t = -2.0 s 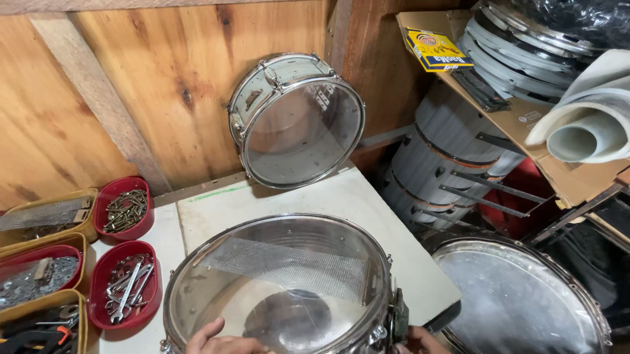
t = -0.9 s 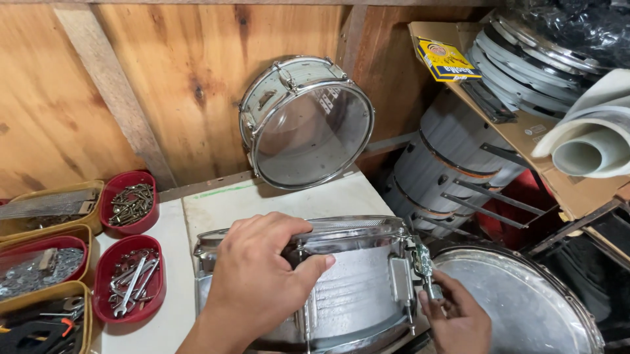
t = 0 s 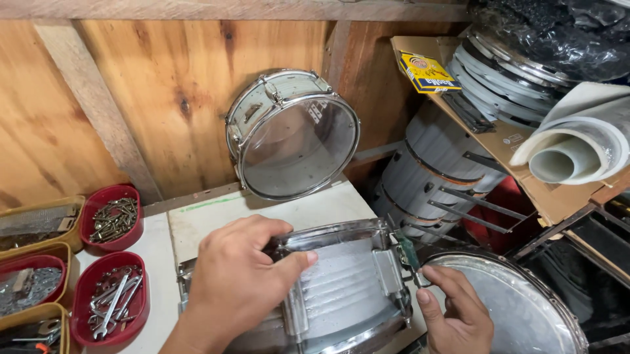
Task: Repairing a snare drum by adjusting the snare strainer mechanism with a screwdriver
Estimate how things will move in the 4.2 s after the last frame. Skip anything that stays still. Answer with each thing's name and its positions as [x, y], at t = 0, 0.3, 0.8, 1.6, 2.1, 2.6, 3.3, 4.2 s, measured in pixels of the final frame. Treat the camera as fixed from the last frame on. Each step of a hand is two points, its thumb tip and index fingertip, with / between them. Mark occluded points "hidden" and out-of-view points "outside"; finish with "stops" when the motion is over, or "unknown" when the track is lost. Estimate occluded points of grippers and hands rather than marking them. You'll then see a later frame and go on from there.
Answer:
chrome snare drum with ribbed shell: [300, 293] [291, 284] [281, 281] [285, 286] [285, 288] [284, 288] [282, 277] [281, 276]
left hand: [306, 258]/[288, 238] [285, 245]/[270, 226] [269, 239]/[254, 223] [275, 249]/[257, 229] [277, 249]/[258, 231] [275, 251]/[256, 233] [253, 240]/[238, 219] [259, 233]/[243, 214]
right hand: [418, 294]/[423, 274] [400, 278]/[404, 260] [385, 261]/[395, 229] [397, 272]/[406, 230] [403, 281]/[396, 230] [399, 281]/[393, 229] [416, 266]/[394, 240] [396, 276]/[401, 266]

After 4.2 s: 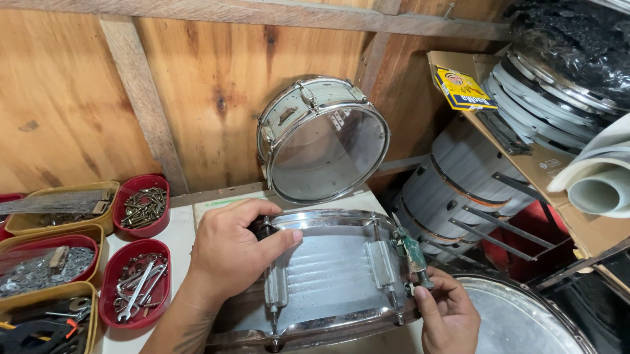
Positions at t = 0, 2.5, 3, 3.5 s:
chrome snare drum with ribbed shell: [307, 281] [305, 270] [306, 270] [300, 270]
left hand: [294, 237]/[278, 216] [288, 230]/[276, 213] [287, 228]/[276, 215] [275, 228]/[268, 206]

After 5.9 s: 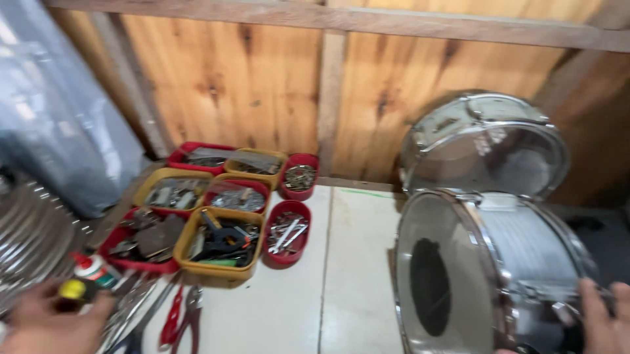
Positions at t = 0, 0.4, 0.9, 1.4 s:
chrome snare drum with ribbed shell: [492, 280] [511, 296] stops
black and yellow screwdriver: [75, 293] [249, 309] [297, 264] [391, 307]
left hand: [100, 297]/[60, 291] [258, 329]/[256, 306] [301, 279]/[301, 273] [397, 335]/[402, 338]
right hand: [579, 310]/[586, 289] outside/[606, 306] [488, 353]/[584, 296] outside/[584, 298]

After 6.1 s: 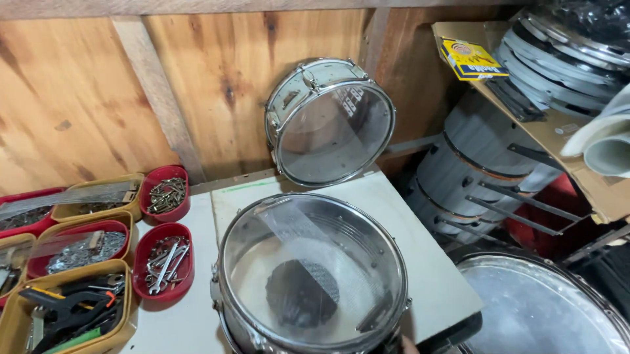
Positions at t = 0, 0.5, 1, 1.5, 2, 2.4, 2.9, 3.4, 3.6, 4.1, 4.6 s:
chrome snare drum with ribbed shell: hidden hidden [318, 286] [311, 275] [311, 278] [321, 283] [326, 258] [327, 258] [327, 258] [325, 253] [325, 252]

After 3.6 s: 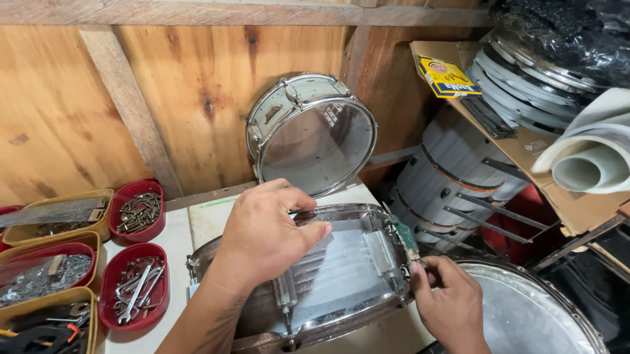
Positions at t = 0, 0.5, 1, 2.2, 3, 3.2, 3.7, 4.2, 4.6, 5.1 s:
chrome snare drum with ribbed shell: [303, 279] [301, 275] [301, 274] [301, 265] [300, 264] [299, 264] [303, 272] [309, 291] stops
left hand: [322, 229]/[311, 212] [312, 224]/[303, 206] [310, 224]/[302, 208] [316, 215]/[304, 200] [314, 215]/[303, 199] [313, 215]/[302, 199] [320, 222]/[307, 206] [332, 245]/[321, 227] stops
right hand: [417, 270]/[419, 269] [416, 264]/[418, 283] [425, 264]/[431, 289] [413, 263]/[422, 264] [423, 258]/[417, 262] [425, 256]/[419, 265] [429, 262]/[422, 273] [445, 287]/[434, 287] [436, 289]/[427, 291] [441, 293]/[425, 285]

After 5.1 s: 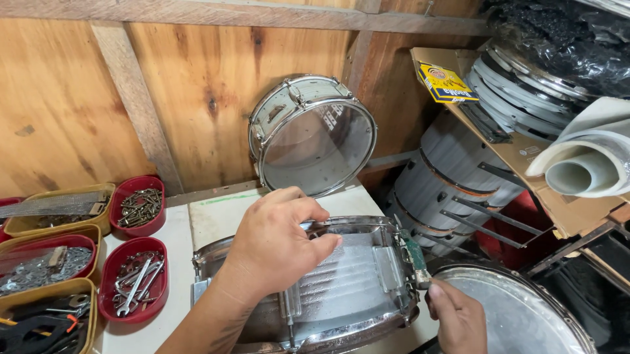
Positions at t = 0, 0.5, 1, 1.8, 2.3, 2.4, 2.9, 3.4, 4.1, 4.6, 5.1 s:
right hand: [437, 291]/[422, 283] [422, 290]/[428, 289] [425, 288]/[424, 287] [422, 286]/[426, 285] [430, 284]/[418, 298] [427, 283]/[420, 301] [433, 285]/[422, 300] [435, 288]/[423, 307] [418, 292]/[423, 287] [431, 289]/[424, 288] [432, 289]/[416, 302]

